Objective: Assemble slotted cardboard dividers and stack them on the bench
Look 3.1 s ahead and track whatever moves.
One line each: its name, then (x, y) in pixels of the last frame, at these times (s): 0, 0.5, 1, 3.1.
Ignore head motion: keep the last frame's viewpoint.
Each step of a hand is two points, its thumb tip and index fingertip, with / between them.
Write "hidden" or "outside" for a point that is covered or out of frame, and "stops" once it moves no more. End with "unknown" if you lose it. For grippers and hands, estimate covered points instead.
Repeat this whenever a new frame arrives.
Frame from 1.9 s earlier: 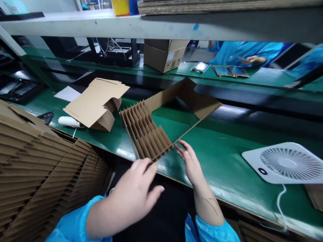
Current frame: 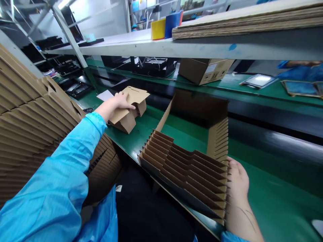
slotted cardboard divider frame: (188, 151) (186, 149) (184, 146) (201, 134)
bunch of flat cardboard dividers: (126, 102) (126, 99) (125, 101) (194, 177)
left hand: (135, 109)/(128, 95) (132, 104)/(123, 90) (130, 107)/(124, 89) (161, 123)/(173, 126)

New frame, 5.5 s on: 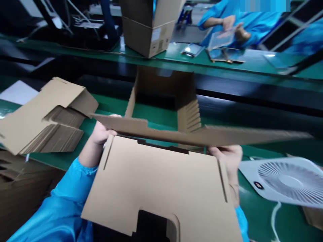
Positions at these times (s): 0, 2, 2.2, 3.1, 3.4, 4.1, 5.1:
slotted cardboard divider frame: (163, 118) (159, 125) (158, 125) (156, 123) stops
slotted cardboard divider sheet: (174, 134) (156, 141) (154, 140) (155, 144) stops
slotted cardboard divider sheet: (161, 187) (161, 187) (161, 187) (170, 166) (176, 120) (168, 126) (156, 132)
right hand: (203, 145)/(208, 147) (210, 141)/(199, 145) (229, 164)/(205, 147) (202, 146)/(205, 144) unknown

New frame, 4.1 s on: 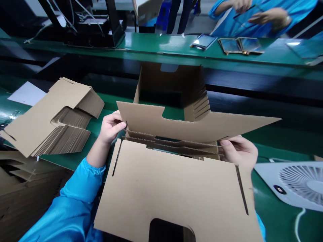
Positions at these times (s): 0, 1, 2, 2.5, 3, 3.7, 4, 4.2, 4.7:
slotted cardboard divider sheet: (179, 126) (166, 132) (173, 143) (172, 147) (173, 144) stops
slotted cardboard divider sheet: (177, 190) (177, 190) (177, 190) (177, 190) (174, 181) (183, 176) (187, 128) (192, 114) (191, 125)
left hand: (127, 125)/(125, 123) (127, 126)/(122, 124) (116, 135)/(129, 123) (103, 156)/(128, 133) (121, 136)/(129, 129) (128, 137)/(125, 132) (128, 124)/(124, 123) (130, 120)/(124, 121) (131, 118)/(127, 121)

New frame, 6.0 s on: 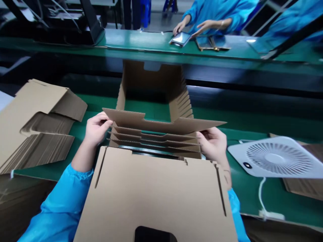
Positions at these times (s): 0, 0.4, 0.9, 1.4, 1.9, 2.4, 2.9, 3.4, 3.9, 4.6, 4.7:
slotted cardboard divider frame: (153, 118) (153, 118) (153, 118) (152, 125) (154, 107) stops
slotted cardboard divider sheet: (157, 194) (157, 194) (157, 194) (157, 194) (158, 157) (158, 151) (164, 131) (166, 134) (163, 116) (157, 116) (159, 116)
left hand: (115, 120)/(111, 122) (116, 122)/(113, 123) (107, 126)/(111, 116) (100, 146)/(117, 120) (107, 119)/(111, 119) (113, 123)/(110, 118) (109, 117)/(111, 116) (110, 121)/(112, 116) (114, 114)/(112, 116) (119, 122)/(117, 123) (118, 121)/(116, 121)
right hand: (192, 131)/(193, 128) (186, 134)/(186, 133) (209, 141)/(200, 132) (216, 162)/(197, 134) (200, 128)/(202, 129) (197, 139)/(197, 139) (199, 135)/(200, 135) (200, 130)/(195, 124) (192, 125)/(194, 125) (188, 131)/(187, 132) (188, 131)/(187, 131)

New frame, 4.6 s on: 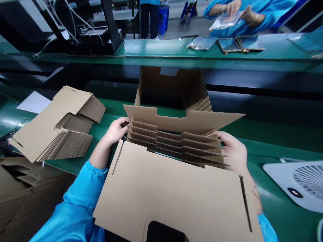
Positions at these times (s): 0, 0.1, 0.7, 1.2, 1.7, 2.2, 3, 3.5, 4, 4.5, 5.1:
slotted cardboard divider frame: (172, 128) (172, 128) (172, 128) (173, 124) (177, 123) (173, 124) (169, 124) (167, 121) (168, 121) (170, 122) (170, 122)
bunch of flat cardboard dividers: (174, 192) (174, 192) (174, 192) (174, 192) (174, 192) (177, 181) (176, 179) (180, 159) (178, 155) (173, 181) (173, 181)
slotted cardboard divider sheet: (174, 122) (176, 123) (169, 124) (168, 128) (171, 130) (173, 132) (173, 132) hidden hidden hidden hidden
slotted cardboard divider sheet: (174, 190) (174, 190) (174, 190) (174, 190) (174, 190) (177, 180) (175, 178) (179, 158) (178, 154) (174, 179) (174, 173)
left hand: (134, 126)/(132, 126) (134, 125)/(132, 124) (132, 121)/(130, 120) (125, 119)/(128, 116) (127, 154)/(135, 129) (128, 135)/(129, 114) (132, 142)/(134, 116) (129, 129)/(130, 112) (122, 126)/(129, 116) (117, 143)/(129, 134) (118, 130)/(124, 125)
right hand: (209, 141)/(208, 141) (210, 141)/(208, 141) (205, 142)/(201, 141) (221, 140)/(212, 133) (228, 186)/(215, 127) (217, 153)/(219, 126) (216, 157)/(214, 131) (217, 139)/(219, 131) (221, 145)/(223, 131) (231, 164)/(226, 158) (234, 155)/(230, 149)

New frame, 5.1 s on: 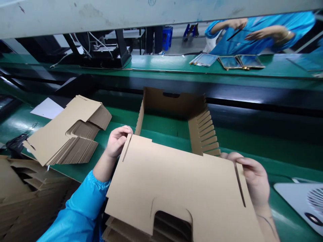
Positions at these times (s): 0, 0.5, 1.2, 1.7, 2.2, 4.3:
slotted cardboard divider sheet: (179, 185) (190, 173) (192, 155) (188, 137) (186, 138) (176, 149)
left hand: (125, 139)/(131, 134) (134, 138)/(132, 136) (133, 138)/(132, 136) (134, 132)/(131, 134) (134, 133)/(131, 133) (135, 141)/(132, 141)
right hand: (239, 170)/(234, 164) (226, 161)/(227, 162) (229, 164)/(229, 163) (219, 153)/(224, 157) (219, 157)/(224, 158) (210, 157)/(212, 162)

